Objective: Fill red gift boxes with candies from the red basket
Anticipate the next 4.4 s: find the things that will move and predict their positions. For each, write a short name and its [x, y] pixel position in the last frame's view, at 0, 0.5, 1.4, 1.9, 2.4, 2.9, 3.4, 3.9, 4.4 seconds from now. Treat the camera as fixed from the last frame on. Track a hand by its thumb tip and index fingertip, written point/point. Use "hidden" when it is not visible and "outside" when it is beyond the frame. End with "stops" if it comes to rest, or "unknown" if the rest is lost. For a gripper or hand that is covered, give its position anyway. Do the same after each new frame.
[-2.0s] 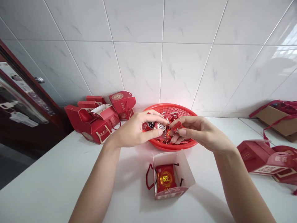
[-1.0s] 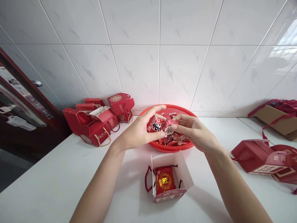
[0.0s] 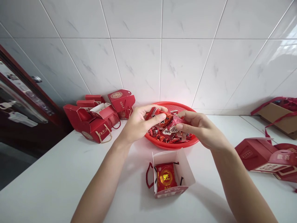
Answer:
red snack packet with black character: [160, 118] [161, 119] [170, 174] [168, 181] [171, 186] [164, 177] stops
pink-red candy packet with white label: [172, 127] [174, 128] [191, 122] [187, 126] [183, 131] [184, 132] [178, 126] [175, 127] [171, 165]
small red wrapped candy: hidden hidden hidden hidden hidden [199, 124] [193, 121] [187, 117] [199, 150]
left hand: [170, 115]/[168, 113] [168, 106]/[166, 112] [171, 172]/[166, 181] [163, 173]/[173, 184] [162, 184]/[162, 189] [162, 160]/[163, 175] [179, 129]/[178, 116] [175, 131]/[174, 124] [164, 165]/[169, 171]
right hand: [175, 125]/[175, 126] [175, 128]/[176, 128] [194, 118]/[191, 116] [187, 123]/[186, 121] [185, 129]/[181, 125] [185, 131]/[181, 127] [184, 120]/[178, 120] [181, 126]/[180, 118] [185, 162]/[182, 162]

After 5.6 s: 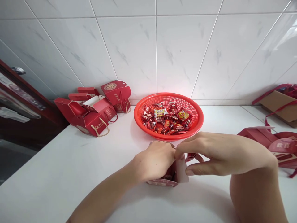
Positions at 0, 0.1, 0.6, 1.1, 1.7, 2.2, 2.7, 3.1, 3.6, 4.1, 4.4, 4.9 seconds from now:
red gift box with cord handles: [168, 172] [167, 171] [168, 170] [162, 168] [162, 168] [162, 168] [164, 172] [166, 170] [168, 167] [164, 167] [162, 167] [171, 192]
small red wrapped candy: [192, 157] [192, 156] [190, 153] [180, 120] [171, 124] [163, 158] [166, 166] [167, 164] [167, 162] [168, 159] stops
left hand: [167, 162]/[171, 167] [163, 163]/[167, 171] [159, 173]/[162, 179] unknown
right hand: [186, 170]/[187, 172] [186, 169]/[187, 171] [184, 166]/[184, 169] [180, 126]/[177, 119] [172, 133]/[162, 118] [178, 147]/[165, 133] [178, 156]/[168, 151] [178, 156]/[176, 153] [181, 155]/[183, 154] [178, 153]/[180, 157] [181, 147]/[184, 146] [186, 153]/[189, 159]

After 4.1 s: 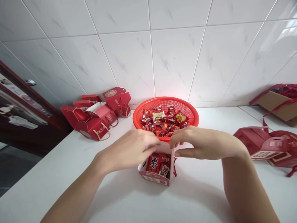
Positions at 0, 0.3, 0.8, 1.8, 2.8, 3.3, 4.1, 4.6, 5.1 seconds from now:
red gift box with cord handles: [158, 166] [157, 167] [163, 189] [167, 182] [162, 181] [161, 179] [164, 178] [171, 171] [188, 162]
left hand: [152, 146]/[155, 156] [146, 145]/[149, 151] [142, 167]/[152, 181] [156, 154]/[167, 153] [169, 152]/[173, 149] [160, 166]/[165, 148] [163, 177]/[168, 161] [172, 165]/[176, 153] [186, 153]/[189, 146]
right hand: [172, 153]/[175, 157] [176, 148]/[179, 147] [180, 153]/[182, 159] [181, 159]/[178, 153] [173, 189]/[168, 185] [173, 188]/[168, 181] [174, 176]/[175, 170] [174, 173]/[175, 168] [187, 165]/[192, 161]

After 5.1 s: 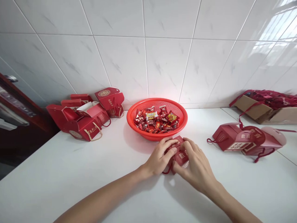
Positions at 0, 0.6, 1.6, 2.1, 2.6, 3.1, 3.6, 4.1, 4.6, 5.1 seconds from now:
red gift box with cord handles: [178, 154] [212, 135] [236, 139] stops
red gift box with round emblem flap: [110, 99] [110, 99] [110, 99] [110, 99] [114, 100] [120, 101] [156, 162] [150, 162] [151, 165] [151, 166]
red gift box with cord handles: [233, 138] [245, 137] [259, 141] stops
red gift box with rounded flaps: [262, 141] [268, 140] hidden hidden [279, 143] hidden hidden hidden hidden hidden
left hand: [176, 147]/[179, 141] [171, 149]/[173, 147] [160, 142]/[157, 148] [94, 99]/[92, 95] unknown
right hand: [178, 158]/[181, 154] [208, 133]/[212, 130] [205, 136]/[207, 132] [184, 142]/[185, 144] [182, 143]/[180, 146] [180, 145]/[177, 144] [160, 160]/[175, 150] [171, 153]/[172, 152] [172, 152]/[167, 154] [161, 156]/[165, 159]

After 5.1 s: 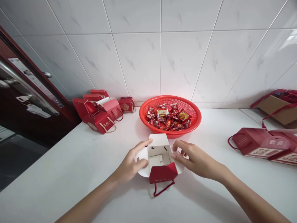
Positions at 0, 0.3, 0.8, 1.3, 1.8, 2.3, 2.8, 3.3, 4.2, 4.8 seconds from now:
white and yellow wrapped candy: [162, 112] [162, 112] [162, 112] [162, 112] [162, 112] [162, 112] [163, 114] [159, 124] stops
left hand: [149, 160]/[153, 140] [160, 171]/[153, 140] [159, 174]/[154, 141] [157, 163]/[155, 133] [154, 151]/[155, 135] [156, 108]/[158, 106] [162, 118]/[163, 113] [168, 112]/[168, 113] [172, 120]/[167, 119] unknown
right hand: [172, 153]/[176, 156] [168, 174]/[173, 156] [167, 181]/[166, 152] [163, 172]/[165, 141] [169, 155]/[170, 141] [179, 110]/[178, 112] [180, 111]/[179, 113] stops

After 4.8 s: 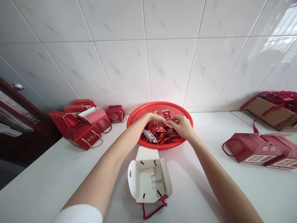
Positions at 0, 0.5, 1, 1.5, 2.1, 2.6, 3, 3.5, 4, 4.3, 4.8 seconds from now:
red candy packet with white dots: [159, 128] [159, 128] [172, 121] [168, 118] [150, 115] [148, 117] [151, 119] stops
right hand: [169, 122]/[169, 124] [172, 118]/[171, 118] [174, 115]/[174, 114] [169, 118]/[170, 119] [173, 132]/[172, 135] [170, 124]/[167, 122] [167, 119]/[170, 118] [176, 127]/[170, 125] [175, 137]/[173, 135] [176, 138]/[173, 136] [168, 122]/[168, 127]

